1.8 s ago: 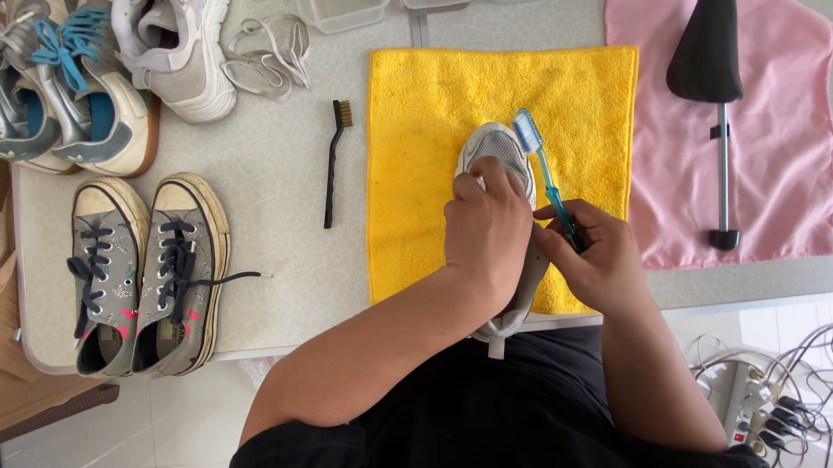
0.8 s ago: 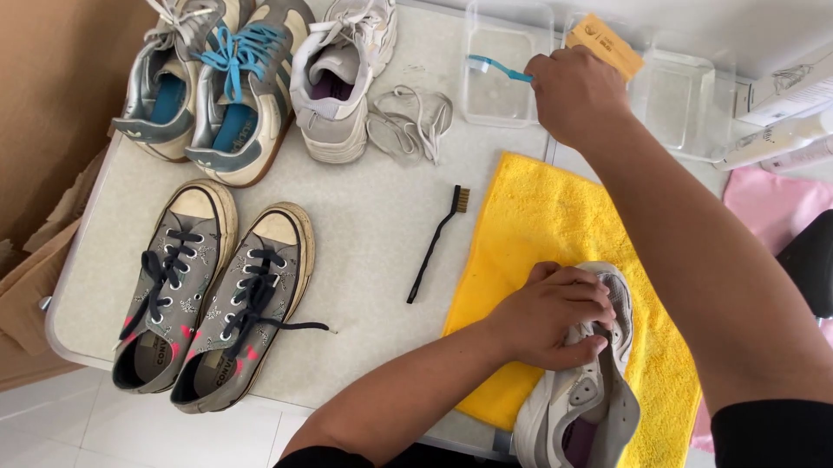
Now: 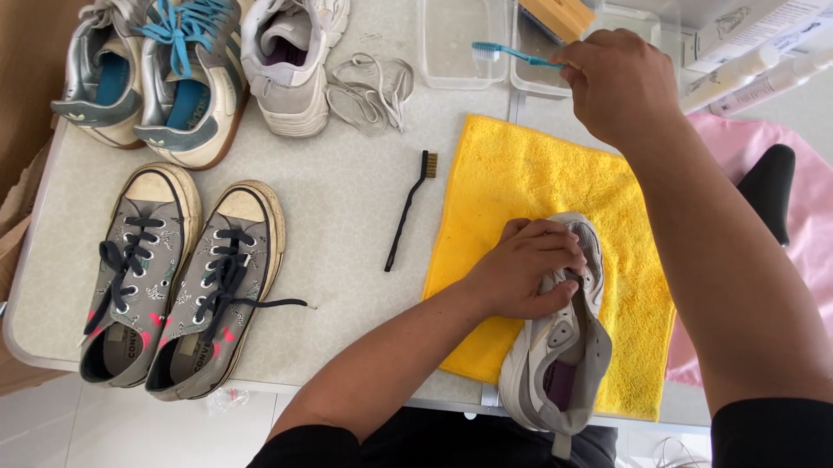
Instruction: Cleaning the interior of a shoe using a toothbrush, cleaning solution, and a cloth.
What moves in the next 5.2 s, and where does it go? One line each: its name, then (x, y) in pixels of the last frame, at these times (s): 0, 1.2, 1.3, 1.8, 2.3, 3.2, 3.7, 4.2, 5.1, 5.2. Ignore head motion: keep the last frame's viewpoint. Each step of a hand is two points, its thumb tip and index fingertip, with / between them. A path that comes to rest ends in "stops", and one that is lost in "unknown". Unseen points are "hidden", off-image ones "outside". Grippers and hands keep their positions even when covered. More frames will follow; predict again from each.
unlaced white and grey sneaker: (560, 325) (583, 320) (610, 313) (570, 317) (567, 314) (573, 308) (574, 308) (571, 308) stops
teal toothbrush: (534, 60) (668, 248) (662, 260) (645, 271) (625, 302) (627, 245) (622, 251) (609, 275) (614, 267) (628, 244)
left hand: (573, 285)/(581, 277) (600, 270)/(596, 236) (635, 308)/(596, 300) (592, 303)/(580, 281) (587, 305)/(583, 273) (591, 314)/(597, 276) (592, 317)/(594, 273) (591, 314)/(589, 272) (586, 322)/(585, 270) (585, 321)/(578, 268)
right hand: (572, 67)/(556, 59) (687, 271)/(682, 254) (683, 286)/(675, 268) (669, 291)/(662, 273) (656, 318)/(644, 313) (630, 240)/(638, 226) (621, 245)/(631, 236) (612, 271)/(619, 258) (615, 260)/(622, 251) (631, 238)/(644, 225)

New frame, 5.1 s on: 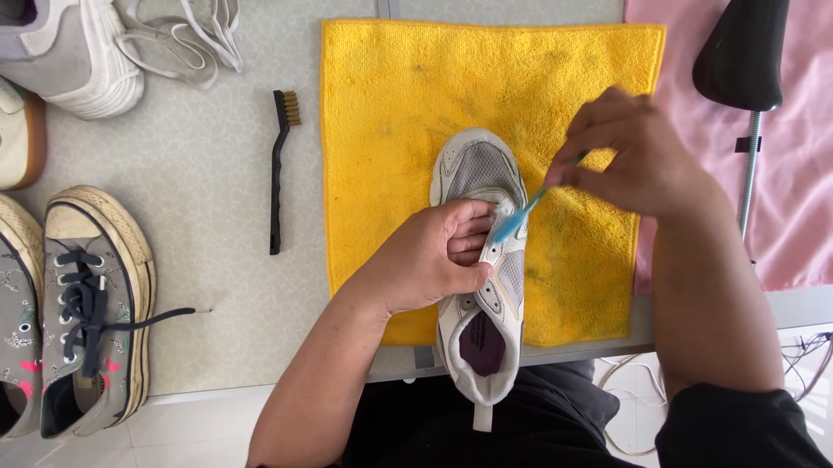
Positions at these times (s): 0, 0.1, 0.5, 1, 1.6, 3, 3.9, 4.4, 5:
teal toothbrush: (543, 191) (562, 156) (542, 198) (549, 187) (529, 226) (559, 157) (539, 178) (544, 194) (582, 209)
left hand: (496, 278)/(502, 206) (495, 277)/(495, 204) (496, 280)/(505, 210) (494, 286)/(500, 207) (487, 289)/(500, 206) (473, 215)/(465, 148) (480, 212)/(481, 156) (491, 228)/(481, 152) (492, 228)/(482, 152)
right hand: (544, 182)/(550, 170) (564, 147)/(578, 127) (545, 189)/(549, 178) (554, 179)/(558, 159) (534, 227)/(542, 202) (564, 147)/(578, 137) (543, 174)/(586, 161) (547, 192)/(591, 196) (589, 208)/(644, 217)

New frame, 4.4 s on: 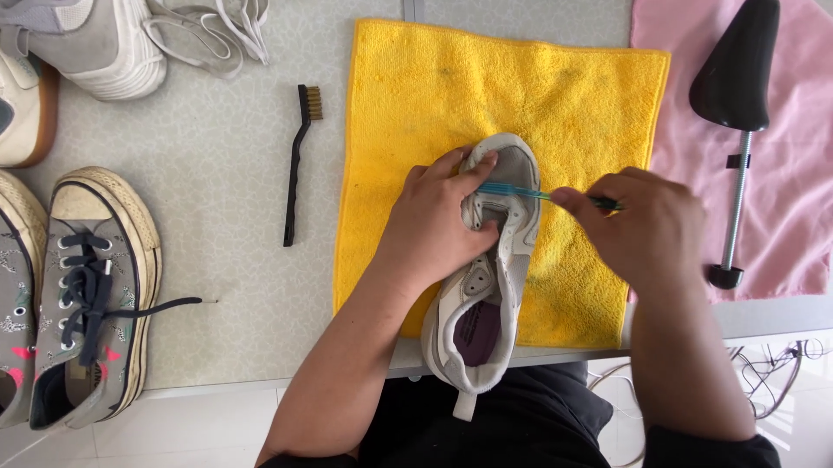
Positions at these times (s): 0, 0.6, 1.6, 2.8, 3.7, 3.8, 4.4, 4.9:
teal toothbrush: (549, 196) (573, 229) (553, 251) (583, 228) (588, 201) (594, 195) (566, 225) (569, 235)
left hand: (501, 225)/(493, 152) (500, 225)/(493, 153) (514, 228)/(493, 153) (521, 246)/(492, 159) stops
right hand: (553, 193)/(593, 199) (593, 209)/(643, 220) (578, 211)/(646, 260) (590, 216)/(609, 241) (583, 196)/(601, 163) (588, 184)/(608, 145) (561, 224)/(571, 178) (569, 227)/(580, 187)

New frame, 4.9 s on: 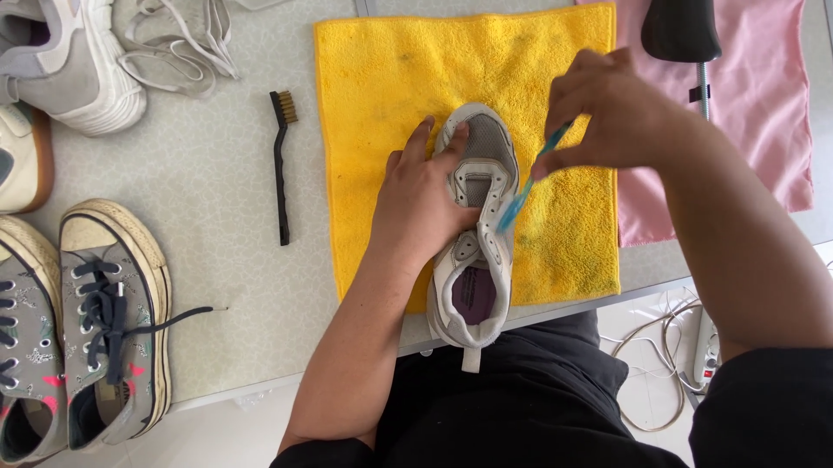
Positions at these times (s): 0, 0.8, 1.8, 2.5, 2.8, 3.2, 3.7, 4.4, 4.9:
unlaced white and grey sneaker: (474, 225) (475, 224) (473, 225) (470, 233) (466, 232) (468, 234) (468, 237) (476, 238) (472, 252)
teal toothbrush: (534, 178) (533, 197) (551, 144) outside outside outside outside stops
yellow microfiber cloth: (471, 156) (471, 156) (471, 156) (471, 156) (471, 156) (471, 156) (471, 156) (449, 157) (457, 143)
left hand: (497, 211)/(461, 128) (496, 213)/(462, 126) (496, 209)/(458, 124) (457, 149)/(455, 111) (456, 146)/(451, 110) (456, 147)/(453, 110) (480, 238)/(452, 208) (476, 275)/(448, 157) (448, 259)/(486, 189)
right hand: (544, 181)/(549, 143) (545, 201)/(544, 158) (560, 148)/(583, 104) outside outside outside (603, 216)/(623, 228) (503, 202)/(459, 162) (597, 162)/(577, 161)

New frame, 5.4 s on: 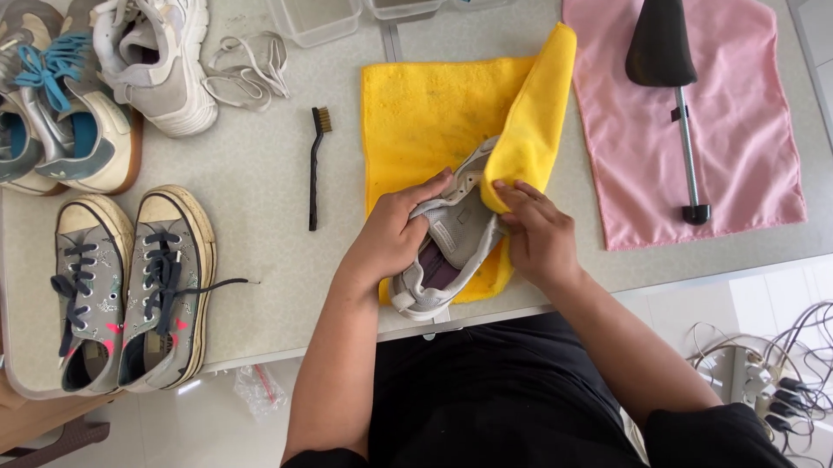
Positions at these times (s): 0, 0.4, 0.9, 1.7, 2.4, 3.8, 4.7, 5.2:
unlaced white and grey sneaker: (452, 231) (455, 228) (448, 233) (464, 226) (451, 217) (410, 189) (443, 199) (461, 166)
yellow microfiber cloth: (469, 166) (468, 167) (460, 171) (500, 197) (506, 193) (486, 175) (467, 173) (467, 173)
left hand: (421, 219)/(451, 177) (424, 217)/(458, 179) (420, 217)/(453, 176) (421, 221)/(455, 180) (399, 228)/(423, 192) (341, 225)/(344, 210) (390, 199)/(395, 196) (351, 161)/(358, 182)
right hand: (506, 209)/(496, 193) (542, 194)/(523, 181) (522, 247)/(509, 225) (669, 256)/(668, 232) (523, 166)/(527, 129) (361, 161)/(369, 121) (470, 136)/(459, 98) (563, 101)/(542, 94)

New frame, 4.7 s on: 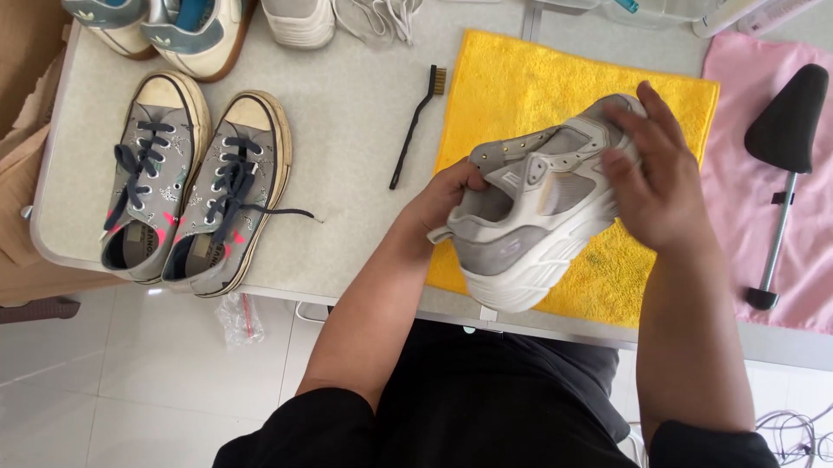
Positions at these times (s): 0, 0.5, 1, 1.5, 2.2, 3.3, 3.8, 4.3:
unlaced white and grey sneaker: (544, 202) (571, 175) (567, 174) (575, 161) (614, 186) (539, 197) (559, 179) (581, 186)
left hand: (480, 183)/(486, 181) (468, 132)/(467, 155) (508, 163)/(525, 180) (547, 167)/(510, 103) (585, 273)/(550, 202) (494, 191)/(483, 176) (466, 147)/(489, 155) (544, 239)/(564, 174)
right hand: (611, 149)/(610, 108) (695, 147)/(674, 132) (689, 153)/(665, 140) (689, 149)/(666, 131) (635, 172)/(736, 117) (614, 187)/(654, 114) (714, 140)/(668, 140) (602, 188)/(633, 145)

